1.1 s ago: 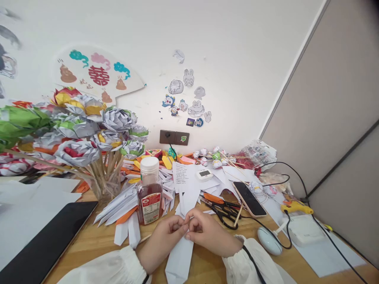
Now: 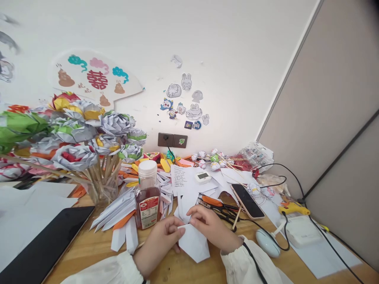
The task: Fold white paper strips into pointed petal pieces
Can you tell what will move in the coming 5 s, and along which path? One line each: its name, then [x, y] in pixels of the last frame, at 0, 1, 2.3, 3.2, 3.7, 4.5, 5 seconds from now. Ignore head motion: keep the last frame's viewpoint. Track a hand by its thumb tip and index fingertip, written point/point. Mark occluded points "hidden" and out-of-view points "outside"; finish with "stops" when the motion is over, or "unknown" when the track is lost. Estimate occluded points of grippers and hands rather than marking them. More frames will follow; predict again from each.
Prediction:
white folded paper strip: [193, 241] [190, 226] [189, 231] [191, 232] [190, 234] [189, 237] [190, 238]
left hand: [188, 228]/[184, 230] [182, 220]/[184, 216] [189, 226]/[183, 231] [187, 227]/[188, 231] [188, 227]/[189, 232] [190, 230]/[190, 235] [192, 231]/[191, 238]
right hand: [193, 221]/[189, 217] [199, 219]/[196, 218] [196, 225]/[195, 225] [196, 225]/[196, 226] [196, 226]/[194, 229] stops

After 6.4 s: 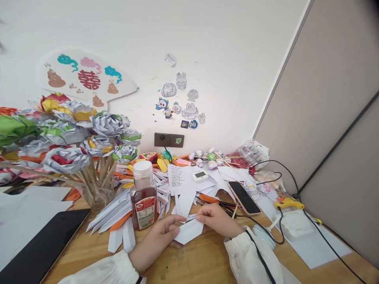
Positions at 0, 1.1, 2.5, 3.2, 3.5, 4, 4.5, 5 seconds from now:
white folded paper strip: [189, 230] [180, 219] [184, 223] [185, 224] [186, 224] [183, 233] [186, 227] [187, 228]
left hand: [184, 227]/[188, 223] [186, 227]/[182, 222] [180, 216]/[180, 225] [183, 222]/[181, 227] [183, 220]/[179, 228] [187, 225]/[183, 233] [183, 222]/[185, 220] [184, 222]/[185, 220]
right hand: [196, 218]/[198, 225] [187, 229]/[187, 229] [195, 217]/[192, 218] [191, 218]/[190, 221] [191, 218]/[191, 223] [185, 228]/[186, 233] [192, 220]/[187, 224] [195, 218]/[191, 218]

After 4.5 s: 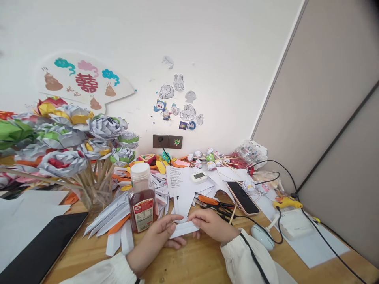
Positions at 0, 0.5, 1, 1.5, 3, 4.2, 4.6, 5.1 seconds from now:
white folded paper strip: [185, 229] [185, 230] [184, 226] [184, 228] [188, 221] [189, 225] [186, 230] [185, 234]
left hand: [181, 224]/[184, 221] [182, 224]/[184, 222] [181, 221]/[181, 220] [182, 226]/[182, 225] [182, 223]/[178, 228] [185, 229]/[181, 238] [187, 236]/[183, 243] [188, 235]/[180, 245]
right hand: [191, 222]/[186, 226] [194, 220]/[189, 220] [195, 219]/[192, 218] [189, 226]/[188, 225] [192, 223]/[190, 217] [199, 215]/[197, 206] [194, 220]/[192, 217] [191, 228]/[185, 227]

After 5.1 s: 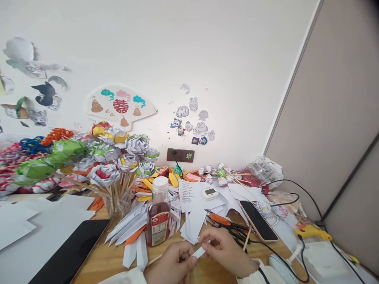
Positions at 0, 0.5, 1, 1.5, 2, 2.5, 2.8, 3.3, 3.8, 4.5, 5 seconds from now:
white folded paper strip: [200, 252] [195, 242] [180, 223] [190, 220] stops
white folded paper strip: [196, 222] [196, 222] [197, 224] [197, 226] [196, 226] [195, 233] [195, 231] [190, 238] [191, 247] stops
left hand: [202, 254]/[194, 265] [198, 259]/[197, 251] [189, 235]/[182, 221] [190, 238]/[182, 221] [191, 237]/[184, 224] [189, 234]/[183, 224] [193, 240]/[193, 235] [193, 244]/[193, 225] [200, 249]/[202, 252] [200, 248]/[203, 259] [199, 247]/[199, 259]
right hand: [204, 247]/[199, 246] [208, 228]/[207, 231] [185, 214]/[178, 209] [194, 246]/[194, 231] [190, 248]/[193, 243] [202, 229]/[200, 234] [201, 230]/[199, 233] [194, 238]/[192, 241] [192, 238]/[190, 235] [194, 234]/[194, 243] [195, 232]/[196, 246]

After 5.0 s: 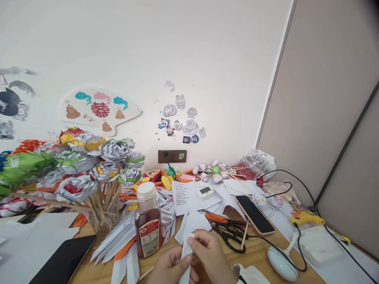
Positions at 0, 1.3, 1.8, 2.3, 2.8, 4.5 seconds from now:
white folded paper strip: [187, 257] [186, 258] [187, 260] [192, 257] [195, 249] [193, 254]
left hand: [194, 253]/[195, 265] [194, 248]/[194, 263] [195, 255]/[196, 264] [198, 264]/[202, 263] [198, 264]/[199, 268] [195, 258]/[193, 267]
right hand: [188, 237]/[191, 252] [189, 237]/[190, 254] [190, 237]/[193, 253] [197, 228]/[199, 242] [200, 222]/[200, 235] [199, 224]/[189, 238]

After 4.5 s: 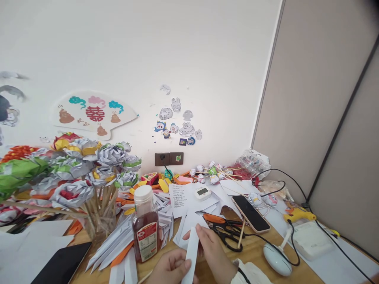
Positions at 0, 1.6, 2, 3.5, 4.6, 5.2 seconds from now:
white folded paper strip: [191, 256] [184, 259] [184, 258] [186, 263] [189, 272] [192, 276]
left hand: [194, 259]/[191, 269] [188, 250]/[196, 260] [188, 250]/[195, 260] [192, 254]/[194, 269] [181, 240]/[195, 251] [185, 245]/[193, 256]
right hand: [197, 225]/[187, 240] [188, 241]/[190, 255] unknown

